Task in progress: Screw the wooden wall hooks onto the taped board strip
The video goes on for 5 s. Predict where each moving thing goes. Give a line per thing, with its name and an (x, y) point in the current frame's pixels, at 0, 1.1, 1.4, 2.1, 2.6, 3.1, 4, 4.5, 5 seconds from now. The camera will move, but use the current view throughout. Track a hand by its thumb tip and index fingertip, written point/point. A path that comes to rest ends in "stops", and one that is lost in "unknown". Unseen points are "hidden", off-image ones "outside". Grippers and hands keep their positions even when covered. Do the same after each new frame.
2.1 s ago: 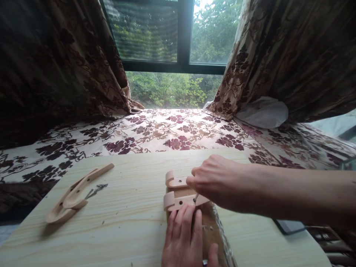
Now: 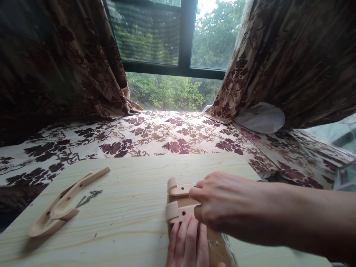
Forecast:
left hand: (217, 260)/(206, 229) (202, 253)/(202, 225) (208, 253)/(203, 226) (194, 242)/(206, 228) (212, 234)/(205, 219) (220, 251)/(206, 223) (219, 259)/(205, 226) (218, 257)/(205, 226) (216, 259)/(205, 228)
right hand: (208, 221)/(222, 228) (205, 210)/(210, 217) (205, 204)/(206, 205) (209, 202)/(204, 206) (205, 204)/(209, 209) (206, 212)/(213, 220) (208, 201)/(212, 202) (212, 207)/(212, 211) (217, 203)/(213, 208)

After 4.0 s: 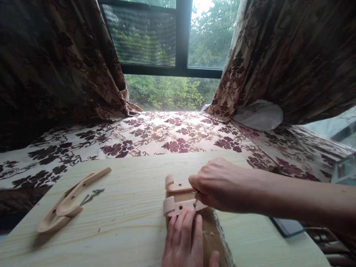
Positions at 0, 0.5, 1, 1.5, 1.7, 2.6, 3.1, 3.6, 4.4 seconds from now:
black-handled screwdriver: (196, 198) (196, 203) (198, 203) (197, 203) (198, 204) (197, 205) (197, 206) (203, 195) (227, 193)
small metal screw: (195, 205) (195, 206) (196, 210) (194, 211) (193, 210) (194, 211) (195, 212) (195, 208) (198, 213)
left hand: (212, 246)/(200, 218) (212, 245)/(200, 218) (210, 248)/(200, 220) (213, 250)/(201, 220) (216, 252)/(201, 221) (213, 251)/(201, 220) (212, 251)/(202, 220) (212, 249)/(202, 219) (208, 259)/(206, 229)
right hand: (202, 194)/(206, 196) (205, 200)/(205, 204) (210, 196)/(207, 200) (206, 197)/(206, 199) (207, 199)/(207, 207) (204, 205)/(207, 210) (203, 200)/(201, 204) (208, 192)/(217, 192) (217, 195)/(212, 190)

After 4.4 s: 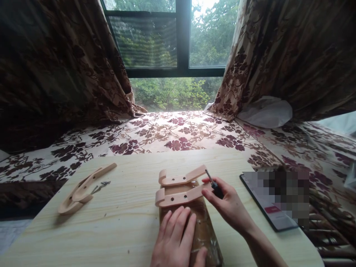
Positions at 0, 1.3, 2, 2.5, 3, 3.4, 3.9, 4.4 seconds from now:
black-handled screwdriver: (215, 186) (218, 196) (206, 196) (189, 198) (181, 201) (183, 198) stops
small metal screw: (185, 197) (185, 197) (185, 197) (182, 205) stops
left hand: (195, 242)/(194, 217) (205, 260)/(195, 225) (201, 251)/(195, 224) (201, 247)/(193, 220) stops
right hand: (204, 187)/(203, 184) (206, 199)/(205, 194) (215, 198)/(204, 201) (196, 198)/(202, 208) (185, 209)/(196, 211) (190, 198)/(195, 206) (195, 194)/(196, 200) unknown

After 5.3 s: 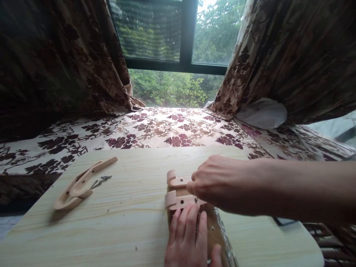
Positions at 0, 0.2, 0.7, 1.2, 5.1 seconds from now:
left hand: (217, 242)/(207, 215) (214, 238)/(206, 214) (213, 240)/(205, 214) (214, 242)/(206, 215) (114, 171)/(108, 173)
right hand: (207, 197)/(204, 200) (205, 195)/(207, 200) (203, 199)/(212, 207) (202, 193)/(205, 198) unknown

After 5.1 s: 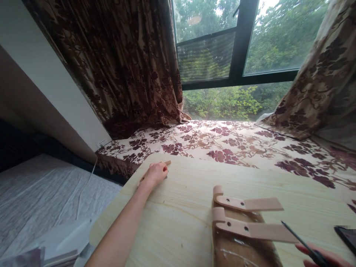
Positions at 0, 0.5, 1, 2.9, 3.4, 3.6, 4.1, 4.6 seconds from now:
black-handled screwdriver: hidden hidden (315, 262) hidden hidden hidden (297, 251) (270, 237)
left hand: (170, 168)/(166, 168) (172, 170)/(168, 169) (208, 186)/(207, 169) unknown

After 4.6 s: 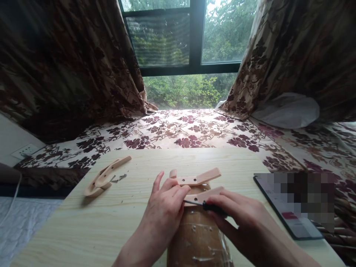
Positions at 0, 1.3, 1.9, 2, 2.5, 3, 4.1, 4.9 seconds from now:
black-handled screwdriver: (208, 207) (188, 197) (188, 200) (187, 199) (182, 197) (182, 199) (181, 201) (179, 198)
small metal screw: hidden (180, 197) (180, 200) (179, 199) (178, 198) (179, 201) (176, 206) (175, 204)
left hand: (184, 196)/(192, 193) (179, 198)/(178, 190) (181, 200)/(180, 202) (181, 200)/(180, 202) (183, 200)/(181, 201) (183, 200)/(182, 201) (182, 206)/(180, 195) (175, 213)/(167, 188)
right hand: (214, 211)/(205, 209) (201, 202)/(196, 206) (198, 205)/(199, 210) (198, 206)/(199, 210) (189, 199)/(190, 207) (191, 201)/(187, 205) (192, 200)/(189, 205) (187, 196)/(190, 202)

